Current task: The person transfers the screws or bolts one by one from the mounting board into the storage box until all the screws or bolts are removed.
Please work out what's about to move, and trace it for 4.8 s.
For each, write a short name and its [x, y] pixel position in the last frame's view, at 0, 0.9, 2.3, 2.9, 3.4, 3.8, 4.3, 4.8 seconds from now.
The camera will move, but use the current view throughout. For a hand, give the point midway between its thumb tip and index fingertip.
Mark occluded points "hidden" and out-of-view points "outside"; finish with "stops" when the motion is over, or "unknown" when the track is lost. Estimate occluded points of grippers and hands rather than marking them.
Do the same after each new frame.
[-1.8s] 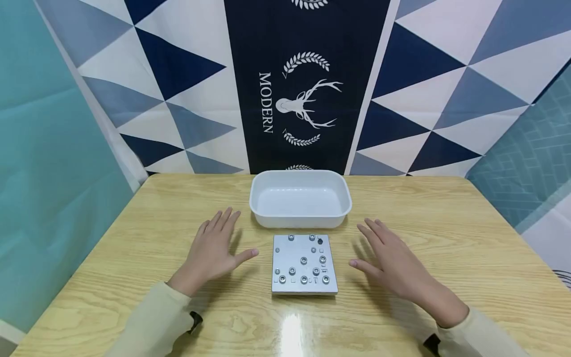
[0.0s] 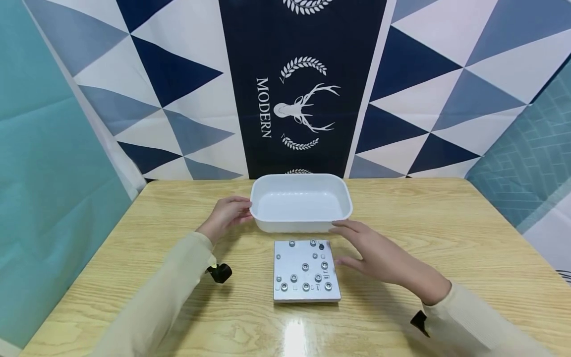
right hand: [342, 246] [336, 257] [327, 250] [327, 251] [326, 251] [325, 248] [327, 243] [326, 238]

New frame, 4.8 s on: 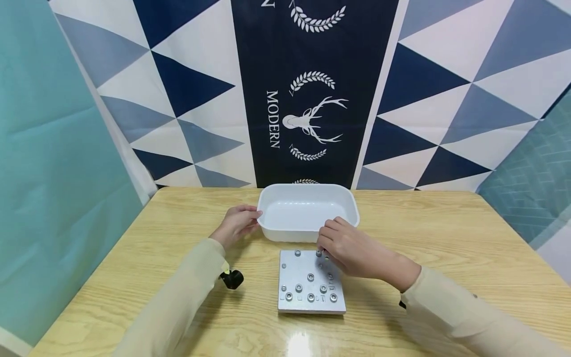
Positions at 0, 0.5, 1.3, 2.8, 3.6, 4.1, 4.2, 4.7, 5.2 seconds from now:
small black screw: [326, 255] [325, 242] [317, 216] [298, 191] [305, 209] stops
right hand: [331, 249] [333, 237] [325, 213] [305, 187] [306, 193] [313, 217] [313, 223] [318, 248] [325, 263]

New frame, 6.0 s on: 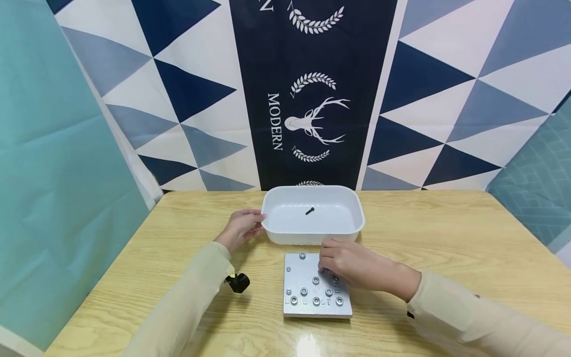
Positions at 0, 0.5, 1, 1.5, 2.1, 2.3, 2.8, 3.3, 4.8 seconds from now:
small silver screw: hidden hidden hidden [324, 269] [321, 256] [324, 252] [326, 229] [324, 223] [312, 206]
right hand: [332, 270] [331, 269] [331, 268] [330, 267] [329, 253] [330, 246] [334, 224] [331, 220] [318, 203]

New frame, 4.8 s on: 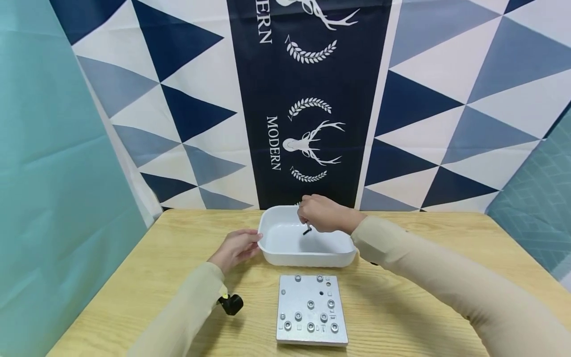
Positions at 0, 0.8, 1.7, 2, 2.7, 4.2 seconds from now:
right hand: [315, 223] [315, 221] [326, 273] [329, 287] [336, 305] [337, 299]

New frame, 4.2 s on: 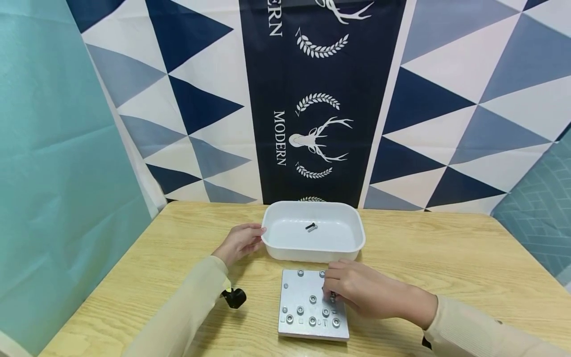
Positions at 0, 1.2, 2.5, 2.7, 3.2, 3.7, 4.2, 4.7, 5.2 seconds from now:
large silver socket bolt: [333, 297] [331, 282] [329, 246] [331, 236] [327, 228] [314, 220] [307, 213] [296, 222] [296, 222]
right hand: [340, 296] [339, 280] [339, 243] [341, 234] [336, 225] [323, 216] [315, 209] [312, 207] [319, 227]

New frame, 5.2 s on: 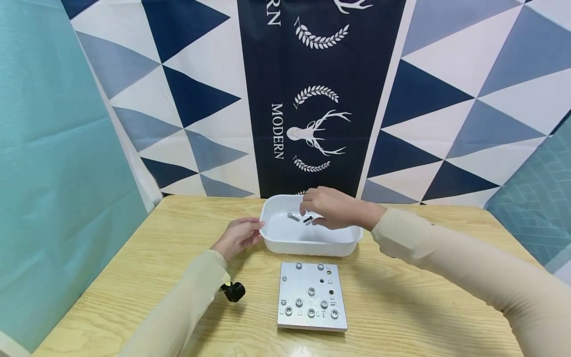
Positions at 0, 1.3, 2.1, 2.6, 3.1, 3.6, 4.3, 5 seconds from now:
large silver socket bolt: [311, 291] [311, 291] [311, 291] [311, 292] [311, 291] [310, 290] [312, 287] [313, 279]
right hand: [317, 221] [320, 291] [318, 292] [322, 290] [323, 289] [322, 290] [323, 287] [320, 278]

